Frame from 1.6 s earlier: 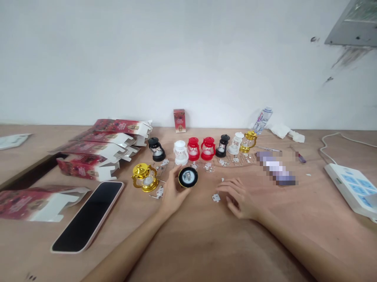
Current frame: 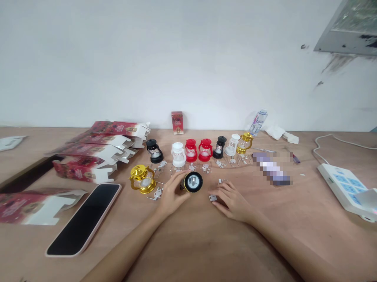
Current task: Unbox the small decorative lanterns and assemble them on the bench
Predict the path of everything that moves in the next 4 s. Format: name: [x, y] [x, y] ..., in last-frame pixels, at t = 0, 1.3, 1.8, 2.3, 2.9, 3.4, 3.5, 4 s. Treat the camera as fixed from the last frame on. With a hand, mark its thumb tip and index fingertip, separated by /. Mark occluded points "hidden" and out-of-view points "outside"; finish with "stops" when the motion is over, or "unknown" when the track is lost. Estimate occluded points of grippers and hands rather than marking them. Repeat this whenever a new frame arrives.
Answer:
small white battery cover: [213, 198] [217, 197] [202, 188] stops
right hand: [215, 202]/[210, 195] [218, 204]/[211, 200] [211, 197]/[205, 192] [205, 191]/[198, 188] [204, 190]/[199, 192] [203, 190]/[204, 177] [202, 191]/[202, 176] [201, 192]/[204, 183]

